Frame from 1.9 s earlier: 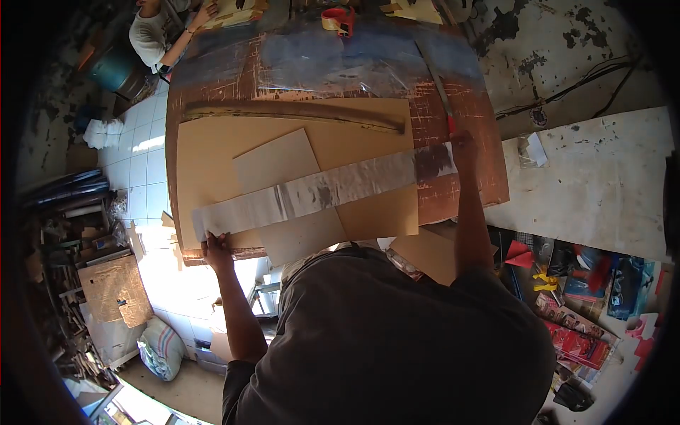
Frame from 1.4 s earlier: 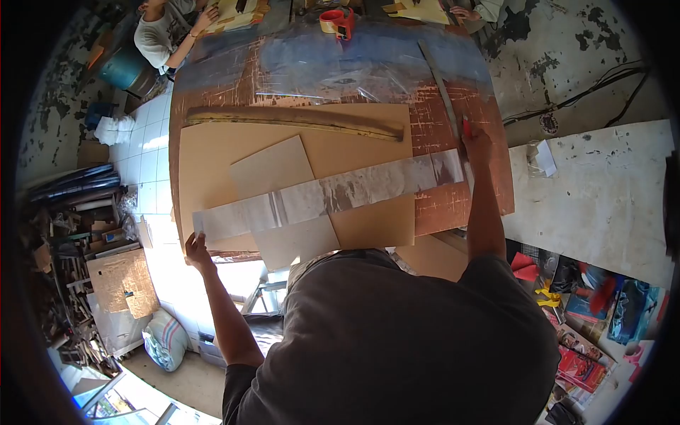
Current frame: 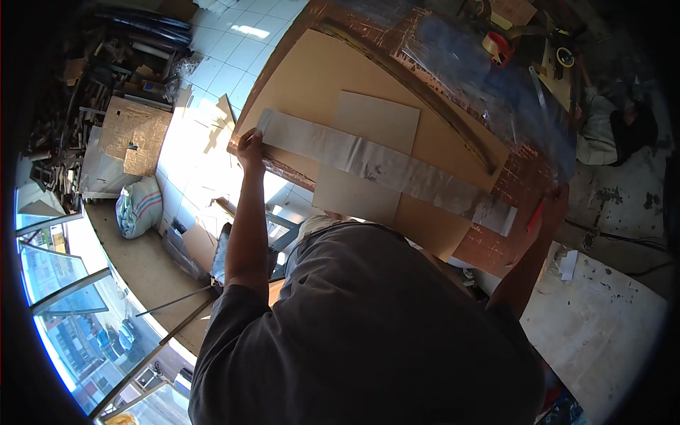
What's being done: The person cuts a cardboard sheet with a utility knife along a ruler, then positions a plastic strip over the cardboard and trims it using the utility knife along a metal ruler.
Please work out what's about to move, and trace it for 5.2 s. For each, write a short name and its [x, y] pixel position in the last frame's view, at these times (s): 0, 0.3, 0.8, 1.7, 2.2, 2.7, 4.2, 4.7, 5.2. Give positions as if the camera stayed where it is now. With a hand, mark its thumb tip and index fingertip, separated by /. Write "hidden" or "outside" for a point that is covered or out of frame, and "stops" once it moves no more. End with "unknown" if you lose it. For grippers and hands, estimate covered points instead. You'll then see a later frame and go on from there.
long metal ruler: [555, 159] [554, 166] [376, 151] [360, 143] [365, 147] [368, 145] [371, 145] [376, 147] [376, 147]
left hand: [259, 132]/[257, 130] [260, 132]/[257, 131] [260, 125]/[258, 123] [268, 120]/[263, 123] stops
right hand: [552, 189]/[559, 182] [544, 165]/[543, 155] [405, 154]/[404, 148] [349, 136]/[349, 134] [376, 158]/[368, 161] [344, 178]/[346, 155] [431, 185]/[446, 171] [452, 189]/[461, 180] [461, 181]/[465, 180]

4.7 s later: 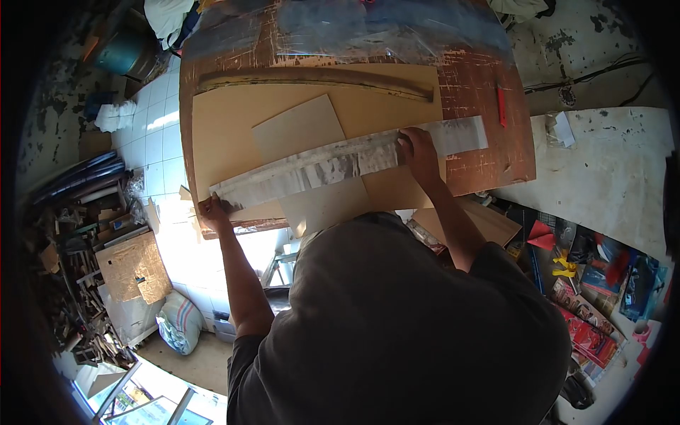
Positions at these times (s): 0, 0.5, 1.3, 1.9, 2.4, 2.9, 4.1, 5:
long metal ruler: [312, 153] [314, 152] [312, 153] [306, 154] [300, 157] [339, 153] [469, 121] [494, 118]
left hand: [215, 194]/[213, 199] [214, 194]/[213, 199] [214, 193]/[213, 198] [215, 193]/[214, 199] [214, 193]/[212, 199] [209, 198]/[204, 202] [418, 154]/[415, 130] [419, 153]/[414, 131]
right hand: [401, 141]/[404, 128] [407, 127]/[411, 123] [406, 129]/[410, 124] [405, 127]/[410, 123] [394, 128]/[399, 122] [379, 152]/[375, 144] [524, 115]/[532, 116] [492, 125]/[496, 114]

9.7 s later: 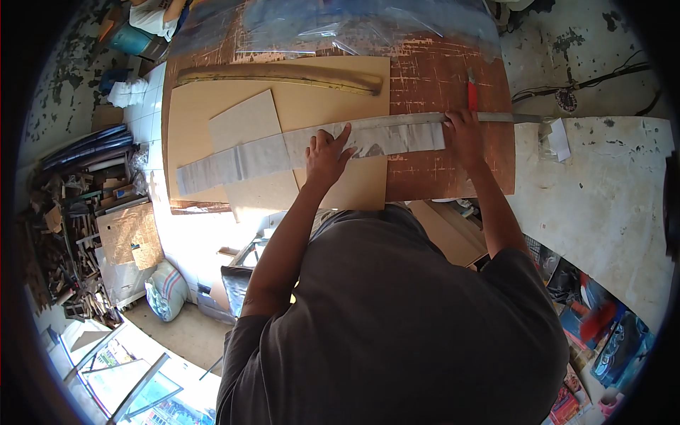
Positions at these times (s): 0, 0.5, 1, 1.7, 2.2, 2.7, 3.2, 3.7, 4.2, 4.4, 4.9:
long translucent plastic strip: [305, 147] [305, 147] [305, 147] [290, 152] [312, 147] stops
long metal ruler: [450, 117] [449, 116] [394, 113] [247, 147] [242, 148] [242, 146] [250, 146] [261, 146] stops
left hand: [353, 151]/[348, 127] [349, 152]/[343, 126] [253, 170]/[237, 157] [177, 184]/[172, 182] [179, 178]/[172, 174] [182, 179]/[173, 171] [183, 173]/[180, 176] [182, 172]/[180, 175] stops
right hand: [449, 123]/[449, 113] [460, 120]/[450, 107] [402, 125]/[385, 105] [235, 155]/[225, 148] [222, 159]/[213, 152] [221, 158]/[214, 151] [229, 158]/[219, 151] [240, 155]/[233, 146] [284, 157]/[283, 137] [284, 156]/[283, 135] [277, 154]/[276, 136]

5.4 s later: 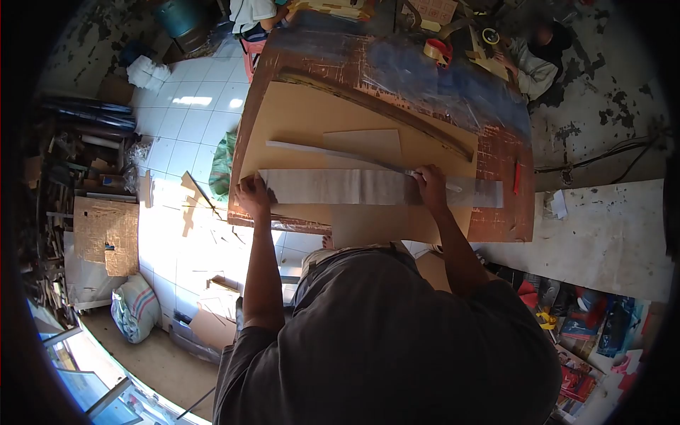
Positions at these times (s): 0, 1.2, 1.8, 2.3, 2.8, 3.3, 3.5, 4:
long translucent plastic strip: [380, 187] [380, 187] [376, 195] [384, 194] [366, 192] [367, 204] [358, 195] [368, 187]
long metal ruler: [367, 160] [413, 113] stops
left hand: [257, 174]/[253, 178] [369, 215]/[365, 214] [377, 211]/[381, 210] [387, 208]/[393, 213] [399, 201]/[419, 199] [295, 195]/[296, 186] [267, 194]/[266, 185] [265, 194]/[255, 184]
right hand: [414, 176]/[418, 172] [464, 189]/[464, 172] [462, 196]/[463, 179] [463, 186]/[467, 182] [456, 174]/[453, 175] [463, 190]/[467, 188] [468, 189]/[474, 186] [481, 177]/[489, 173]

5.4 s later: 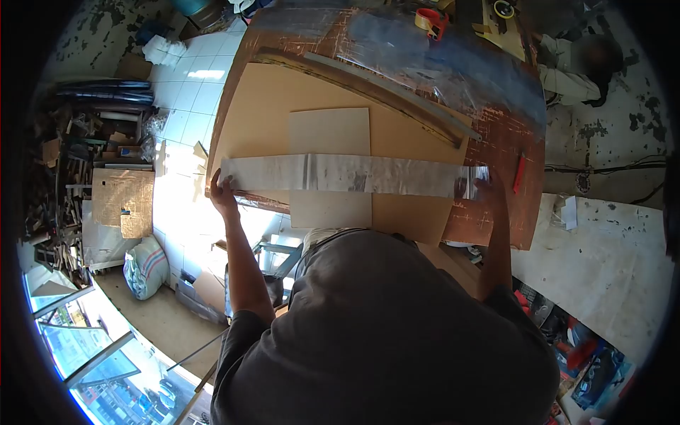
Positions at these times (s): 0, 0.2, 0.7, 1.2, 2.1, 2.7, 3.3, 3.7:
long metal ruler: [397, 90] [397, 90] [397, 90] [392, 83] [327, 137] [310, 160] [317, 161] [320, 162]
left hand: [225, 178]/[219, 170] [224, 179]/[219, 171] [222, 178]/[216, 170] [220, 176]/[215, 171] [221, 173]/[219, 169] [222, 166]/[219, 167] stops
right hand: [476, 179]/[482, 168] [491, 180]/[499, 171] [451, 121]/[450, 108] [447, 120]/[448, 107] [414, 157]/[420, 157] [369, 163]/[375, 157] [373, 173]/[378, 159] [385, 174]/[394, 158]

